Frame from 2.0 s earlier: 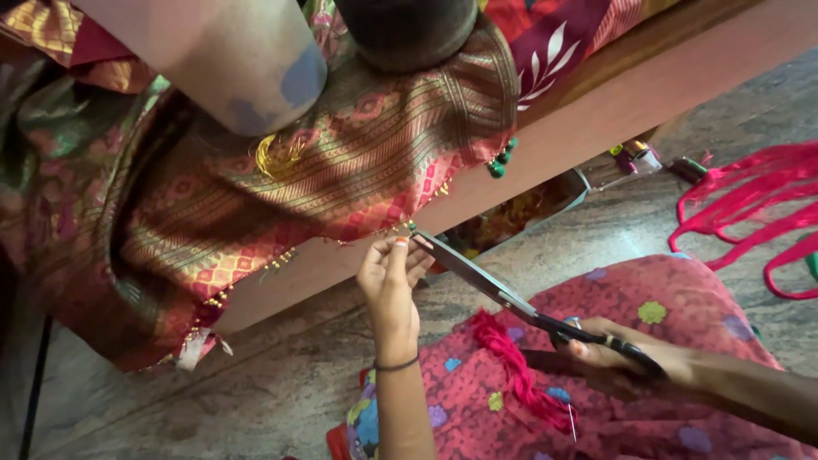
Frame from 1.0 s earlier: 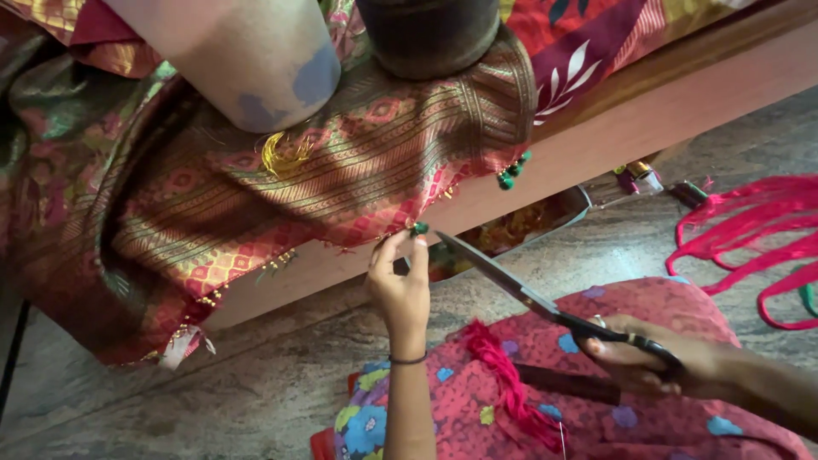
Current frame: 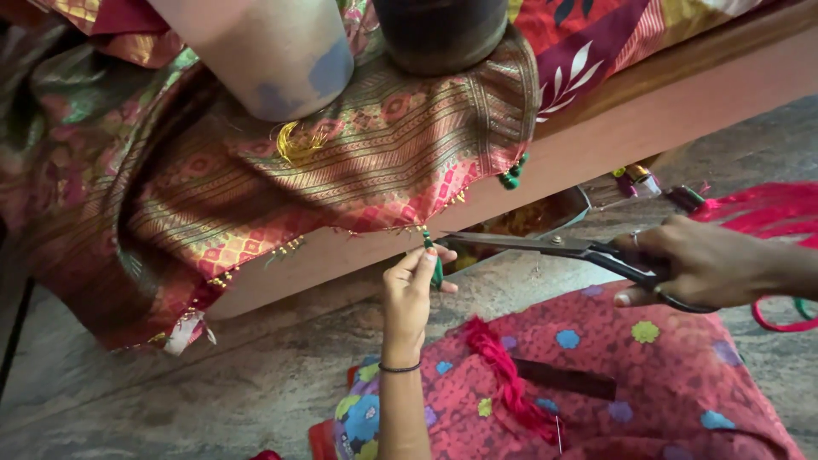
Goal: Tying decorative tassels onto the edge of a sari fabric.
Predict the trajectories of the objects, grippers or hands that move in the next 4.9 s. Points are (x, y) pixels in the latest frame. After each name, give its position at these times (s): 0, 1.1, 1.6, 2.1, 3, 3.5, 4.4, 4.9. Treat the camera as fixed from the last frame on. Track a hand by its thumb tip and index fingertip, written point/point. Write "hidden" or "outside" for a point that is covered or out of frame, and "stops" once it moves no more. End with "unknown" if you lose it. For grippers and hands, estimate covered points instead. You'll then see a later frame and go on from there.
black-handled scissors: (582, 252) (557, 238) (590, 256) outside (638, 455) stops
green thread offcut: (436, 266) (437, 262) (439, 267) (458, 287) hidden hidden hidden hidden
green thread tassel: hidden hidden hidden hidden hidden (699, 344) (663, 283) (656, 290)
left hand: (428, 250)/(447, 249) (431, 251)/(448, 254) (430, 252)/(445, 252) (447, 276)/(461, 273) (435, 269)/(428, 268) (465, 307)/(462, 304) unknown
right hand: (614, 306)/(650, 275) (584, 289)/(612, 257) (625, 302)/(639, 284) (629, 433)/(629, 425) (694, 341)/(698, 345) (708, 376)/(710, 376) (671, 347)/(663, 335) (652, 344)/(640, 336)

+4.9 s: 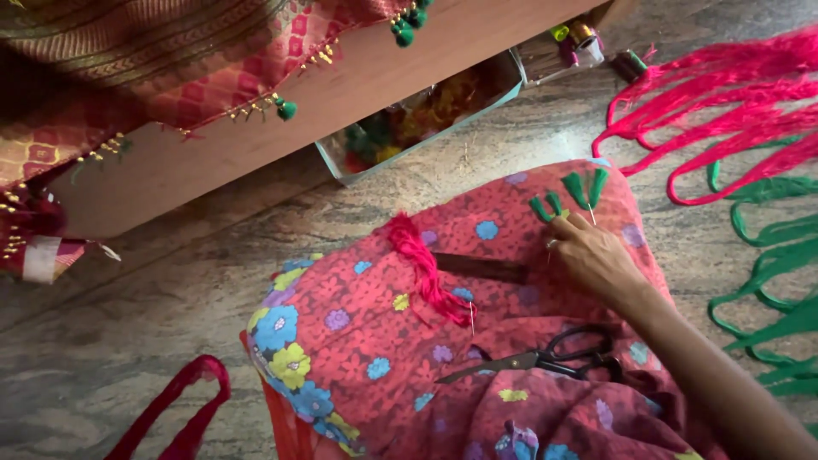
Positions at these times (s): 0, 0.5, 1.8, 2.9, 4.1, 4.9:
green thread tassel: (547, 208) (511, 209) (442, 218) (460, 220) (336, 163) (337, 168)
steel sewing needle: (552, 245) (526, 150) (403, 194) (429, 197) hidden hidden
left hand: (602, 415)/(597, 358) (459, 194)/(467, 179) (272, 137)/(260, 123) (259, 125)/(261, 116) (245, 155)/(257, 152) (249, 159)/(265, 157)
right hand: (560, 254)/(551, 247) (519, 178)/(516, 177) (402, 192)/(404, 192) (429, 198)/(428, 198) (267, 141)/(255, 134) (271, 140)/(260, 136)

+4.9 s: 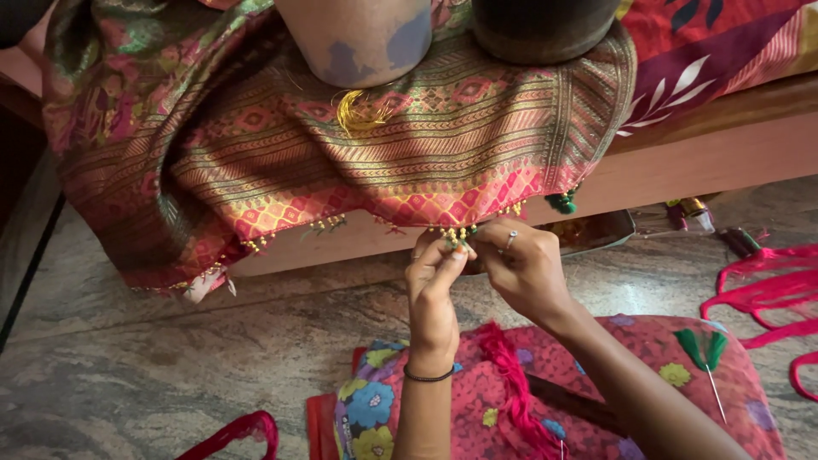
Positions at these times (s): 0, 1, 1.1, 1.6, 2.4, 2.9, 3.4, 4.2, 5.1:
green thread tassel: (470, 258) (473, 259) (474, 260) (475, 237) (499, 266) (503, 244) (500, 239) (496, 230) (504, 214)
left hand: (459, 253)/(472, 254) (460, 252)/(473, 256) (460, 252)/(473, 256) (469, 249)/(467, 249) (501, 271)/(488, 229) (512, 245)/(516, 229) (495, 220)/(509, 214) (490, 231)/(506, 221) (493, 224)/(504, 193)
right hand: (480, 241)/(474, 236) (478, 239)/(476, 236) (478, 239)/(475, 235) (482, 245)/(483, 219) (505, 237)/(499, 238) (516, 225)/(514, 221) (511, 197)/(505, 188) (513, 209)/(511, 202) (504, 169)/(490, 166)

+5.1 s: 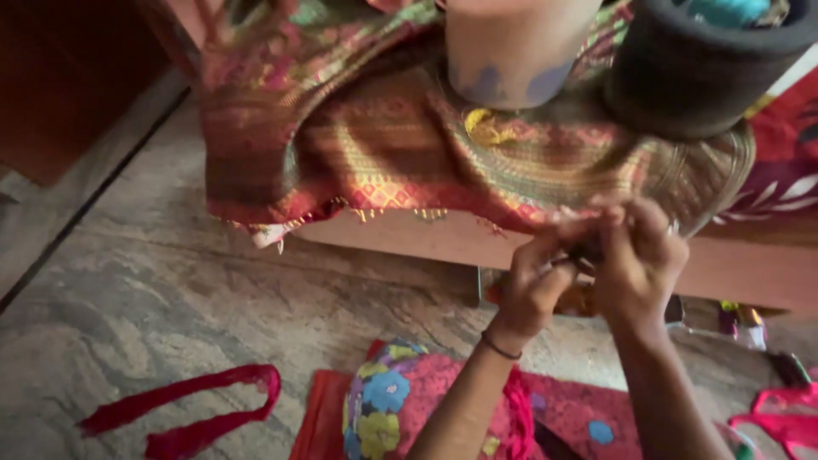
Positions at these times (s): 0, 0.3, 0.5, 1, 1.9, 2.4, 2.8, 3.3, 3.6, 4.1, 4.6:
green thread tassel: (575, 256) (567, 273) (569, 273) (569, 264) (542, 287) (518, 256) stops
green thread tassel: (744, 452) (744, 452) (744, 452) (744, 452) (744, 452) (744, 452) outside outside (671, 451) (632, 407) (600, 384)
steel sewing needle: hidden hidden hidden hidden (593, 363) outside stops
steel sewing needle: outside outside outside outside outside outside outside (712, 435) (679, 414) (665, 393) (646, 377)
left hand: (576, 259)/(597, 233) (565, 250)/(593, 228) (568, 254)/(598, 239) (575, 261)/(587, 251) (546, 276)/(570, 264) (563, 341)/(574, 332) (636, 400)/(642, 396) (690, 453)/(705, 445) (650, 436)/(650, 430) (599, 385)/(600, 396) (569, 364)/(571, 372)
right hand: (609, 211)/(595, 204) (606, 219)/(596, 211) (626, 220)/(618, 215) (613, 219)/(604, 214) (613, 347)/(611, 340) outside outside (721, 429)/(709, 423) (683, 402)/(673, 398) (670, 380)/(664, 376) (652, 366)/(648, 361)

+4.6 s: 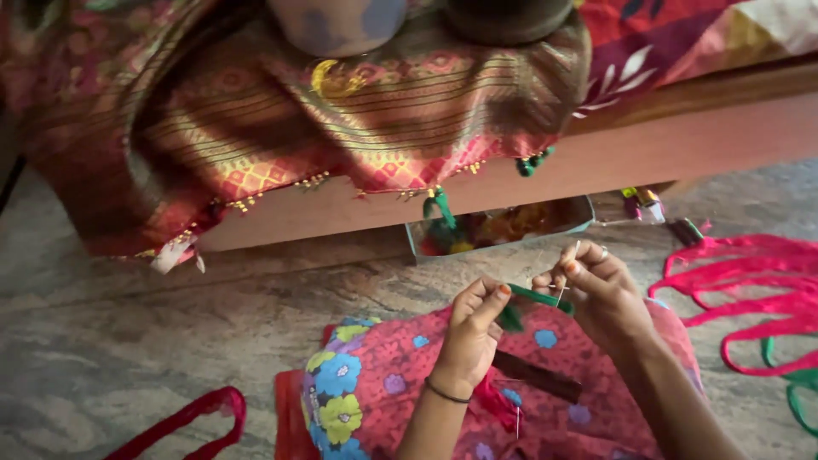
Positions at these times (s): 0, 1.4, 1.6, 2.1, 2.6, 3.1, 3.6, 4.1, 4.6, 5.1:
green thread tassel: (440, 207) (436, 210) (432, 212) (422, 214) (426, 213) (427, 214) (427, 216) (429, 218) (442, 209) (444, 203)
green thread tassel: (528, 298) (531, 320) (467, 253) (458, 219) (457, 219) (457, 220) (457, 220) (431, 252) (448, 238) (446, 220)
left hand: (502, 289)/(505, 296) (428, 211)/(427, 208) (422, 217)/(423, 218) (419, 217)/(416, 218) (423, 218)/(420, 217) (423, 216)/(421, 212) (424, 219)/(421, 213) (421, 219)/(424, 217) (432, 221)/(437, 211) (440, 217)/(445, 216)
right hand: (572, 268)/(568, 265) (528, 279)/(523, 276) (470, 235)/(461, 219) (442, 207)/(430, 199) (440, 203)/(431, 198) (437, 203)/(432, 200) (436, 205)/(430, 200) (431, 208)/(429, 201) (443, 195)/(438, 188) (457, 151)/(443, 140)

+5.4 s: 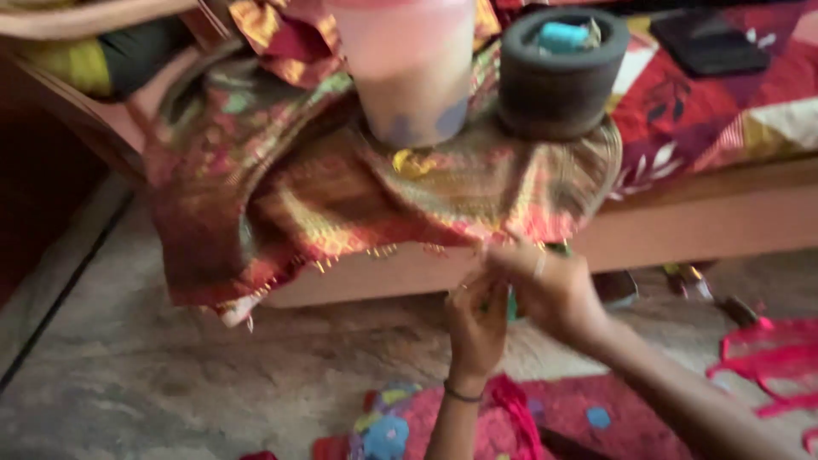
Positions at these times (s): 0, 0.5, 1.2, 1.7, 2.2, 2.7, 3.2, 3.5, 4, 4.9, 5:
green thread tassel: (497, 271) (499, 269) (502, 268) (504, 270) (505, 271) (511, 270) (507, 271) (502, 283) (501, 298) (492, 297) (498, 289)
green thread tassel: (511, 304) (508, 321) hidden hidden (511, 273) (515, 272) (517, 264) (527, 281) (509, 306) (493, 309) (500, 296)
steel sewing needle: hidden hidden hidden hidden hidden (527, 206) (522, 200) hidden hidden outside outside
left hand: (501, 278)/(506, 273) (502, 277)/(511, 274) (501, 274)/(505, 267) (502, 273)/(508, 271) (498, 285)/(501, 277) (503, 284)/(506, 275) (497, 280)/(505, 271) (502, 287)/(511, 290) (498, 303)/(499, 298) (483, 305)/(478, 294) (489, 290)/(498, 283)
right hand: (510, 267)/(493, 245) (503, 264)/(487, 245) (523, 226)/(510, 229) (528, 219)/(515, 225) (525, 221)/(501, 219) (523, 223)/(515, 220) (520, 217)/(515, 213) (559, 227)/(543, 231) (548, 391)/(549, 398) (497, 299)/(486, 304) (498, 305)/(485, 311)

